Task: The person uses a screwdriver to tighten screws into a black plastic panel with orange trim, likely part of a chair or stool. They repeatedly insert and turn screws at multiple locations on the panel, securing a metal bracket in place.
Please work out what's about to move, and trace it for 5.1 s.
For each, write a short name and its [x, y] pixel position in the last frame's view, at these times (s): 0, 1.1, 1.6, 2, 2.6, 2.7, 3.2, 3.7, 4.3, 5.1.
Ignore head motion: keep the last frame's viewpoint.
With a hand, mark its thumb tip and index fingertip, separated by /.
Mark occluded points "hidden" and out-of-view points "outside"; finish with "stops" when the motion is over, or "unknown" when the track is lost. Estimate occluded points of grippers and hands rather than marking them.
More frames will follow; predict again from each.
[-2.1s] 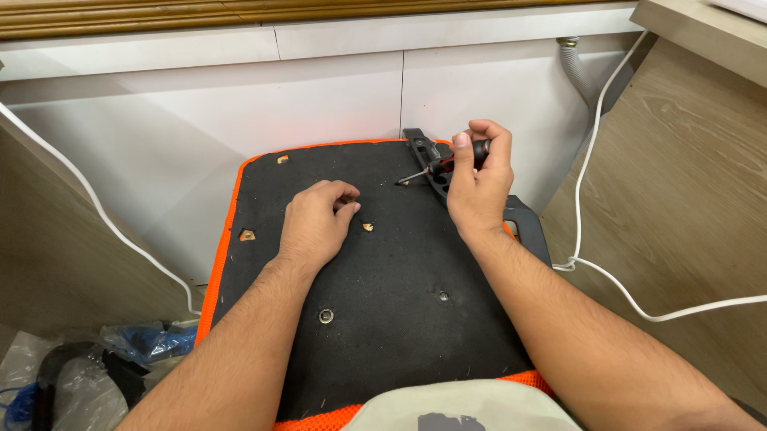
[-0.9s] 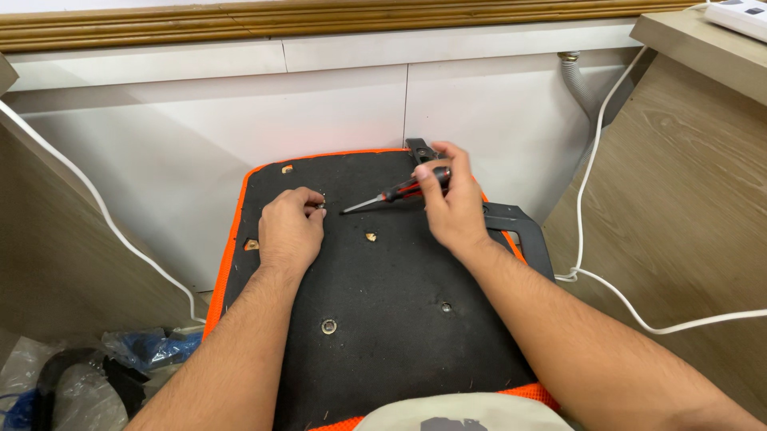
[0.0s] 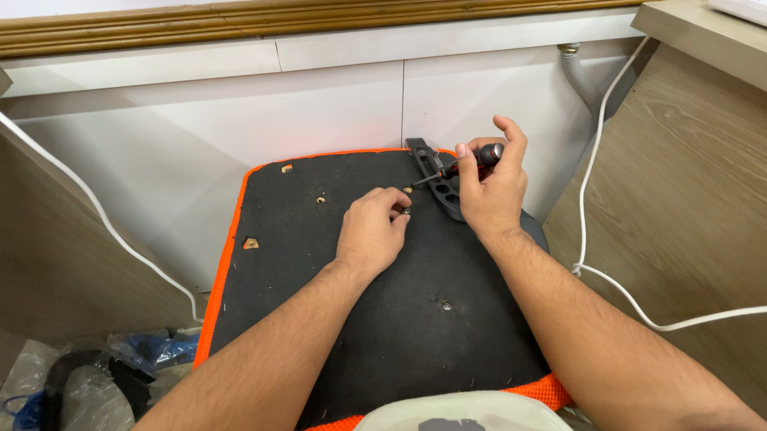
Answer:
red and black screwdriver: [453, 169] [453, 174] [461, 167] [451, 170] [447, 140] [452, 140] [456, 146] [438, 135] stops
small metal screw: [405, 212] [409, 186] stops
left hand: [403, 216]/[405, 207] [407, 193]/[405, 181] [411, 208]/[399, 175] [411, 210]/[400, 176] [416, 212]/[401, 178] stops
right hand: [463, 148]/[496, 119] [465, 160]/[497, 131] [477, 150]/[511, 126] [463, 151]/[494, 122] [444, 125]/[458, 111] [448, 128]/[465, 120] [455, 126]/[466, 121] [432, 126]/[449, 116] [429, 123]/[443, 116] [423, 139]/[433, 121]

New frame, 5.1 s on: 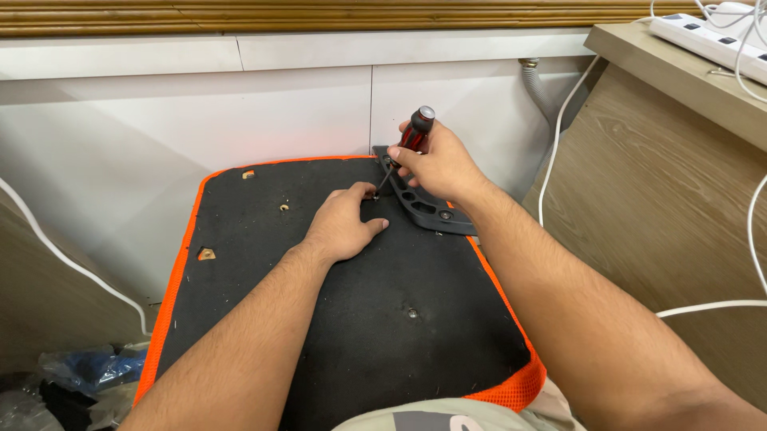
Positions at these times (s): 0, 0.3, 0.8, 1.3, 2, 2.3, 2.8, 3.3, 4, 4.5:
red and black screwdriver: [404, 148] [401, 147] [404, 150] [395, 141] [395, 143] [399, 145] [403, 149] [407, 147] [403, 146] [425, 164]
left hand: [385, 224]/[369, 188] [385, 223]/[369, 188] [386, 225]/[372, 188] [387, 224]/[381, 204] [388, 226]/[380, 202] [387, 226]/[379, 202] [387, 225]/[380, 203] [388, 225]/[379, 201] [388, 224]/[383, 202] [391, 225]/[377, 199]
right hand: [392, 149]/[402, 133] [385, 151]/[405, 146] [380, 165]/[393, 149] [373, 169]/[377, 175] [374, 174]/[382, 182] [377, 174]/[383, 180] [381, 176]/[381, 174] [383, 174]/[383, 173] [381, 173]/[385, 179] [394, 169]/[390, 169]

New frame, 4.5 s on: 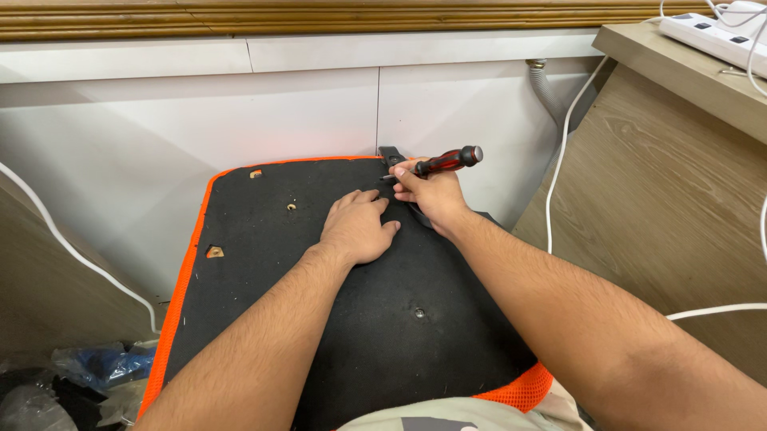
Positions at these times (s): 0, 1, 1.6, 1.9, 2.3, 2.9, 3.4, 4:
red and black screwdriver: [431, 165] [429, 145] [431, 154] [435, 155] stops
left hand: [397, 225]/[383, 199] [409, 230]/[394, 202] [403, 225]/[386, 195] [394, 214]/[384, 191] [386, 201]/[383, 189] [377, 199]/[380, 187] [378, 198]/[374, 188] [388, 201]/[376, 178]

